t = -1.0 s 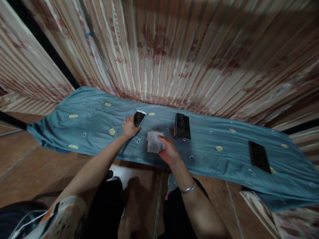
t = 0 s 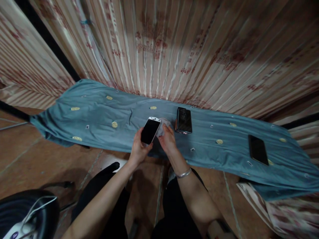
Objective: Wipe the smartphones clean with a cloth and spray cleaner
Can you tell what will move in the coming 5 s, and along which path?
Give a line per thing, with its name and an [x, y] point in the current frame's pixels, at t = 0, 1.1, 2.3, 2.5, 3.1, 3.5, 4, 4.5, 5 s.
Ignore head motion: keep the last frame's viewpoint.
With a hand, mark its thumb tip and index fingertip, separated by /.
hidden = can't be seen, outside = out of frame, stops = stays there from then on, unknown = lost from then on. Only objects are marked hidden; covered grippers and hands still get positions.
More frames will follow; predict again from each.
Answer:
white smartphone: [151, 131] [150, 137] [147, 141] [148, 142] [147, 139] [147, 141] [143, 133] [145, 136] [144, 138]
thin white wiping cloth: [163, 127] hidden [148, 129] [148, 129] [144, 133] [147, 129] [138, 139] [142, 135] [147, 129]
left hand: [151, 142]/[144, 128] [144, 131]/[153, 133] [141, 132]/[151, 132] [142, 132]/[153, 131] [139, 132]/[148, 129] [142, 133]/[148, 130] [133, 130]/[145, 131] [135, 131]/[148, 128] [135, 129]/[150, 127]

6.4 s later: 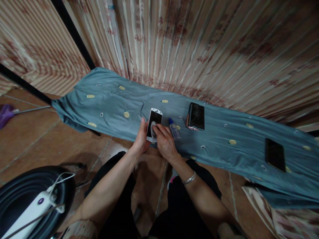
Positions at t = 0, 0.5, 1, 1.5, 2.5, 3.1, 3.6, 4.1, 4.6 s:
white smartphone: [154, 124] [152, 123] [146, 121] [145, 120] [154, 130] [156, 132] [157, 130] [154, 128] [151, 125]
thin white wiping cloth: [153, 129] [146, 134] [148, 134] [148, 135] [154, 119] [158, 117] [161, 117] [164, 119] [159, 123]
left hand: [143, 116]/[158, 120] [140, 115]/[156, 119] [131, 113]/[148, 114] [130, 112]/[147, 115] [150, 124]/[155, 121] [153, 124]/[160, 123] [154, 123]/[162, 124] unknown
right hand: [158, 133]/[151, 126] [150, 139]/[143, 133] [152, 138]/[144, 132] [152, 139]/[144, 132] [157, 128]/[151, 117] [162, 126]/[157, 112] [164, 123]/[160, 112] [167, 122]/[162, 114] [162, 126]/[156, 119]

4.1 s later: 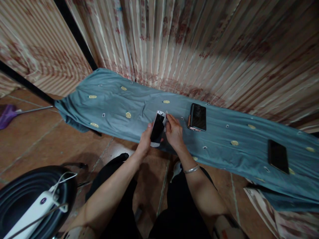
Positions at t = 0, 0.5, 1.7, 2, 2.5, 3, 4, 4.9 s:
white smartphone: [156, 128] [153, 126] [149, 125] [147, 125] [150, 124] [153, 130] [148, 131] [135, 129]
thin white wiping cloth: [165, 119] [160, 123] [146, 137] [144, 136] [146, 134] [151, 125] [147, 121] [133, 133]
right hand: [168, 122]/[164, 114] [164, 126]/[158, 120] [149, 138]/[143, 135] [148, 138]/[140, 134] [150, 138]/[143, 133] [154, 129]/[148, 123] [149, 126]/[142, 119] [137, 138]/[128, 131]

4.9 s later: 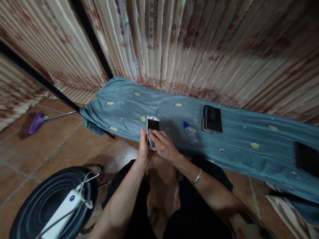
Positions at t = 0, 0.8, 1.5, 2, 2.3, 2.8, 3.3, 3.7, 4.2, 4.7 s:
white smartphone: [153, 131] [163, 133] [157, 129] [161, 128] [159, 129] [163, 132] [167, 135] [166, 135] [164, 138] [165, 139]
thin white wiping cloth: [151, 136] [158, 136] [162, 136] [171, 133] [171, 133] [172, 129] [168, 122] [167, 125] [164, 121] [163, 126]
left hand: [143, 126]/[155, 129] [152, 127]/[166, 128] [145, 121]/[160, 121] [153, 120]/[163, 124] [158, 127]/[155, 123] [172, 137]/[165, 126] [172, 133]/[170, 135] [169, 130]/[172, 136] [164, 129]/[170, 139] [168, 134]/[169, 139]
right hand: [154, 140]/[146, 134] [162, 140]/[155, 132] [165, 140]/[158, 134] [169, 132]/[167, 128] [168, 133]/[167, 129] [171, 130]/[167, 126] [172, 129]/[165, 120] [170, 128]/[164, 120] [169, 128]/[161, 119] [167, 133]/[160, 124]

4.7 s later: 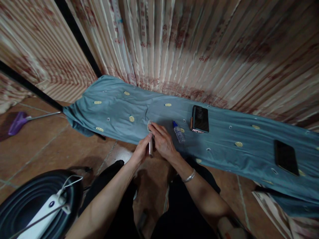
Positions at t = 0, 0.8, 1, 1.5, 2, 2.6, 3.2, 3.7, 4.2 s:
thin white wiping cloth: [150, 126] [151, 123] [155, 127] [157, 129] [155, 133] [156, 132] [154, 126] [148, 128] [148, 132]
left hand: [153, 134]/[156, 140] [153, 136]/[155, 144] [153, 137]/[155, 144] [151, 133]/[157, 140] [147, 131]/[156, 140] [147, 130]/[157, 137] [150, 134]/[157, 144] [148, 133]/[154, 143] [145, 131]/[152, 133]
right hand: [154, 134]/[147, 125] [155, 132]/[149, 120] [157, 131]/[150, 120] [158, 132]/[153, 123] [158, 135]/[150, 129] [159, 133]/[152, 126] [158, 133]/[151, 122] [154, 137]/[144, 129] [152, 141]/[143, 132]

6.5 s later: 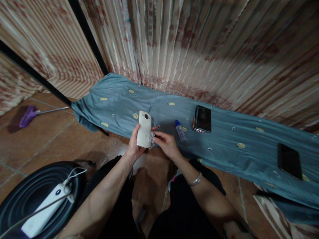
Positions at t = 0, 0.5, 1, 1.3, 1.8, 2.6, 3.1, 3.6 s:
white smartphone: [145, 129] [151, 131] [155, 136] [151, 134] [154, 137] [152, 135] [146, 130] [147, 132]
thin white wiping cloth: [152, 137] [159, 132] [161, 124] [158, 128] [157, 130] [149, 132] [144, 142] [150, 139]
left hand: [140, 123]/[152, 124] [145, 128]/[155, 127] [148, 129]/[162, 130] [143, 127]/[158, 129] [149, 130]/[162, 132] [145, 129]/[157, 128] [138, 126]/[155, 128] [141, 125]/[152, 126]
right hand: [151, 139]/[149, 133] [158, 131]/[156, 126] [164, 126]/[158, 121] [162, 131]/[154, 125] [160, 132]/[152, 125] [154, 139]/[144, 133] [148, 147]/[139, 144] [153, 143]/[144, 137]

